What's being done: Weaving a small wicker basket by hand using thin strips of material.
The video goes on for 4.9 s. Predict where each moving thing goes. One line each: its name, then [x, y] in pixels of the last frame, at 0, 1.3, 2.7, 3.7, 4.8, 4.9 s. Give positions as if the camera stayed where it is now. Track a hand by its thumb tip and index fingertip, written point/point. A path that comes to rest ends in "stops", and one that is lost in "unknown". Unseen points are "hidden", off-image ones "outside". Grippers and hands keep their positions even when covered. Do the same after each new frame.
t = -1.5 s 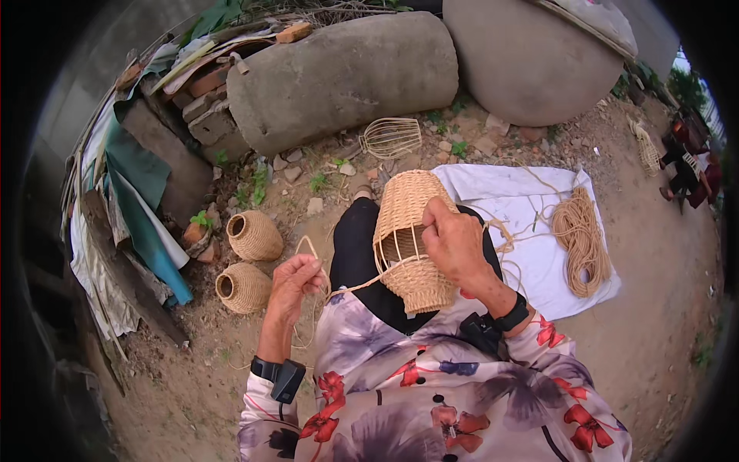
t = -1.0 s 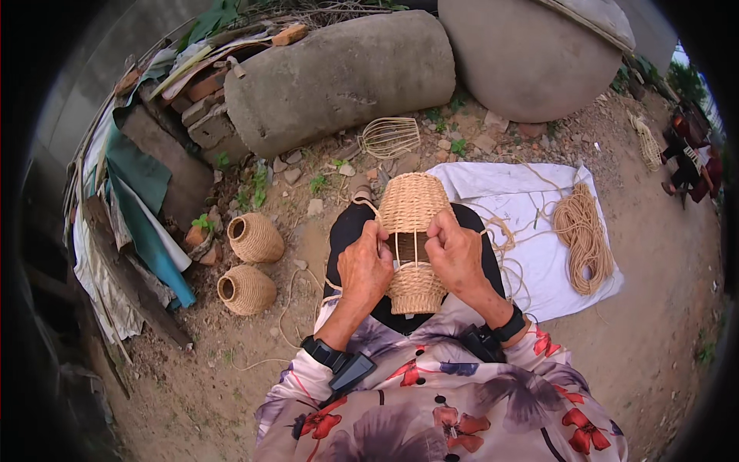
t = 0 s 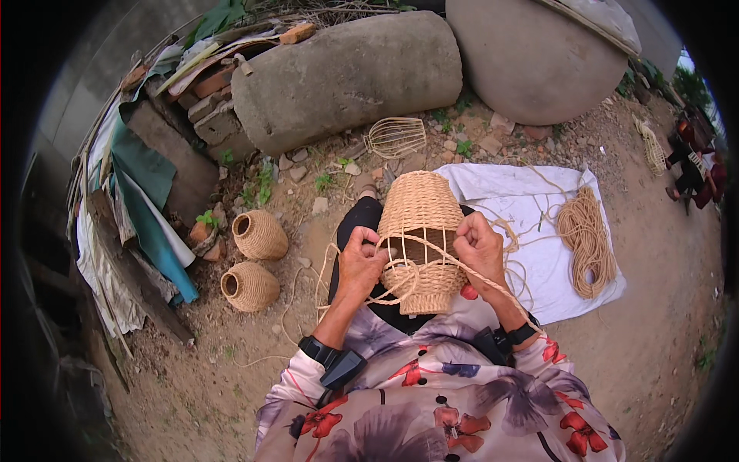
partly woven wicker basket: [421, 241] [417, 244] [424, 245] [448, 226] [428, 205] [431, 203]
tan twisted weaving strand: [398, 240] [372, 266] [333, 298] [366, 234] [349, 210] [350, 210]
left hand: [392, 253]/[378, 245] [356, 246]/[350, 233] [292, 319]/[295, 328] [397, 279]/[414, 288] [377, 217]/[411, 212] [368, 214]/[400, 206]
right hand: [461, 239]/[464, 235] [447, 235]/[447, 227] [469, 233]/[469, 230] [493, 226]/[496, 229] [489, 214]/[493, 210] [491, 216]/[495, 212]

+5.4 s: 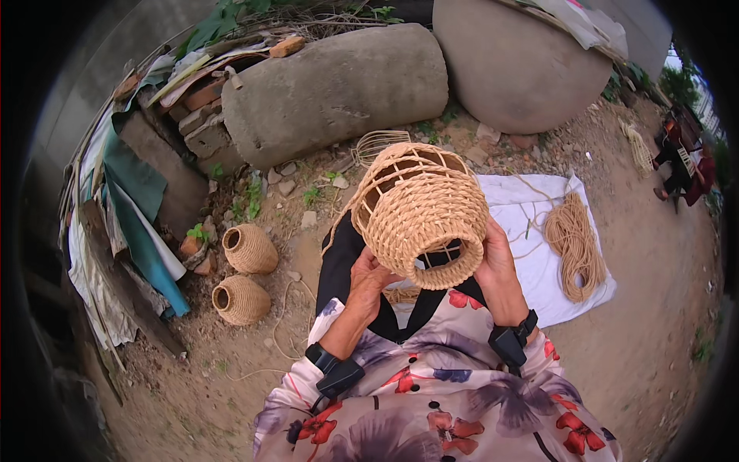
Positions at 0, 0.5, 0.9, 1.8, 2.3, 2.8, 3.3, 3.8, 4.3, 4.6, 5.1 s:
partly woven wicker basket: [420, 213] [435, 213] [405, 241] [408, 252] stops
tan twisted weaving strand: [339, 222] [365, 229] [261, 278] [358, 248] [325, 222] [314, 307] [337, 266] [327, 294] [323, 325] [320, 320] [325, 275]
left hand: [396, 262]/[389, 242] [369, 254]/[365, 251] [198, 280]/[184, 263] [373, 251]/[371, 260] [382, 256]/[371, 240] [358, 271]/[356, 272] [336, 267]/[335, 274] [361, 249]/[370, 251] [382, 257]/[373, 248] [380, 266]/[367, 248] [312, 272]/[301, 261]
right hand: [474, 218]/[474, 218] [483, 221]/[475, 210] [459, 246]/[462, 245] [453, 262]/[455, 260] [452, 262]/[455, 259] [473, 245]/[476, 241] [425, 243]/[426, 232] [446, 246]/[446, 240] stops

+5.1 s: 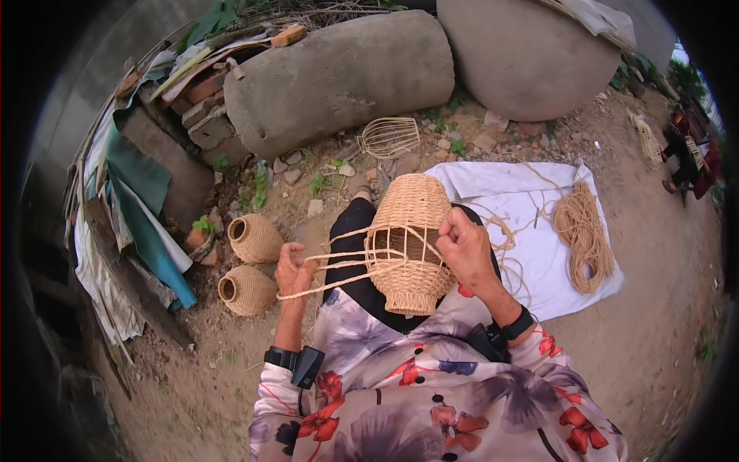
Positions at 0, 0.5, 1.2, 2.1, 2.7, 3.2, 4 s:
tan twisted weaving strand: [329, 264] [320, 309] [263, 274] [303, 249] [422, 250] [334, 236] [363, 232]
left hand: [316, 261]/[305, 250] [373, 259]/[373, 252] [184, 201]/[178, 189] [257, 255]/[254, 253] [380, 250]/[384, 242] [284, 247]/[280, 247] [363, 253]/[363, 256]
right hand: [446, 236]/[448, 233] [453, 235]/[453, 233] [464, 226]/[466, 224] [457, 240]/[460, 237] [458, 238]/[461, 237] [460, 240]/[463, 240] [463, 242]/[466, 239]

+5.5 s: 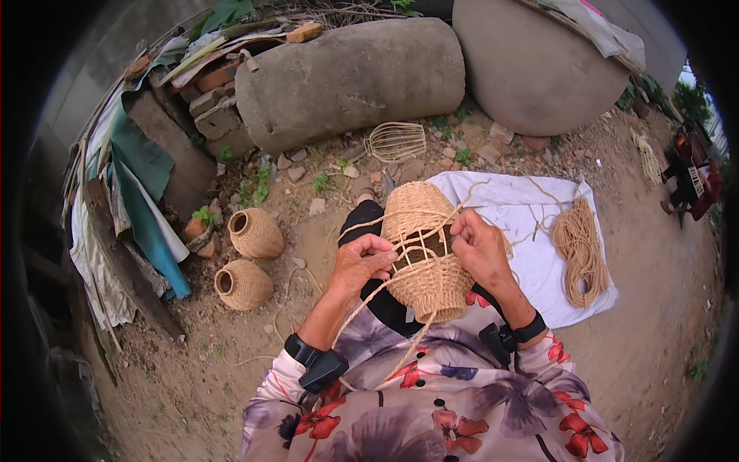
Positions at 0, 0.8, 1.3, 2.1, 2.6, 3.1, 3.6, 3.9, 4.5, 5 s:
tan twisted weaving strand: [367, 300] [365, 303] [277, 301] [373, 292] [367, 299] [405, 307] [371, 318] [376, 313] [287, 267] [332, 277]
left hand: [393, 253]/[390, 250] [383, 250]/[375, 239] [399, 230]/[402, 218] [383, 259]/[383, 254] [392, 253]/[383, 236] [397, 254]/[394, 231] [391, 260]/[388, 258] [397, 250]/[388, 238] [206, 267]/[202, 262] [306, 253]/[301, 244]
right hand: [460, 242]/[459, 234] [459, 250]/[460, 248] [462, 252]/[464, 247] [463, 254]/[466, 248] [465, 253]/[467, 248] [422, 248]/[423, 239] [442, 246]/[443, 240] [454, 247]/[458, 244] [460, 246]/[465, 242] [462, 249]/[467, 245]

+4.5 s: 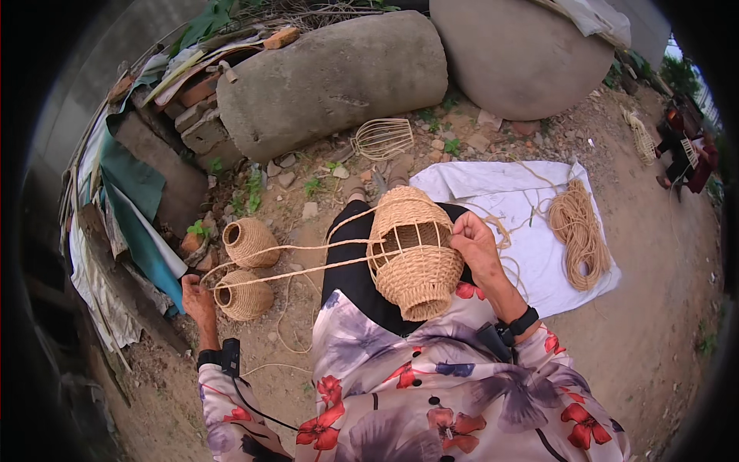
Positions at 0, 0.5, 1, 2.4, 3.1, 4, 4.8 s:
tan twisted weaving strand: [283, 275] [326, 282] [374, 292] [392, 296] [318, 264] [356, 274] [350, 223]
left hand: [203, 283]/[199, 278] [297, 260]/[292, 252] [374, 256]/[374, 253] [382, 256]/[378, 250] [274, 271]/[271, 263] [326, 279]/[339, 288] [387, 251]/[375, 238]
right hand: [451, 240]/[456, 235] [453, 242]/[458, 238] [450, 242]/[456, 240] [442, 241]/[443, 237] [452, 243]/[457, 238] [426, 232]/[427, 222] [452, 239]/[455, 236]

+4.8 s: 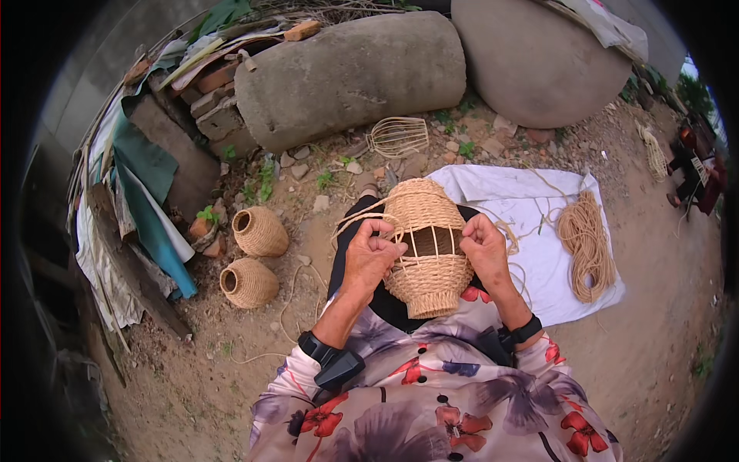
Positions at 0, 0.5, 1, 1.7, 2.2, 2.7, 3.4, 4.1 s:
tan twisted weaving strand: [364, 217] [333, 272] [351, 273] [366, 257] [393, 286] [402, 279] [377, 268] [378, 247]
left hand: [399, 248]/[388, 233] [274, 278]/[268, 277] [318, 257]/[316, 254] [360, 263]/[355, 246] [375, 265]/[389, 281] [395, 268]/[392, 276] [386, 273]/[386, 283] [386, 251]/[387, 258]
right hand: [464, 240]/[467, 237] [476, 238]/[481, 235] [485, 236]/[490, 234] [483, 241]/[488, 239] [481, 244]/[486, 241] [496, 225]/[498, 226] [489, 165]/[495, 161] [450, 247]/[452, 242]

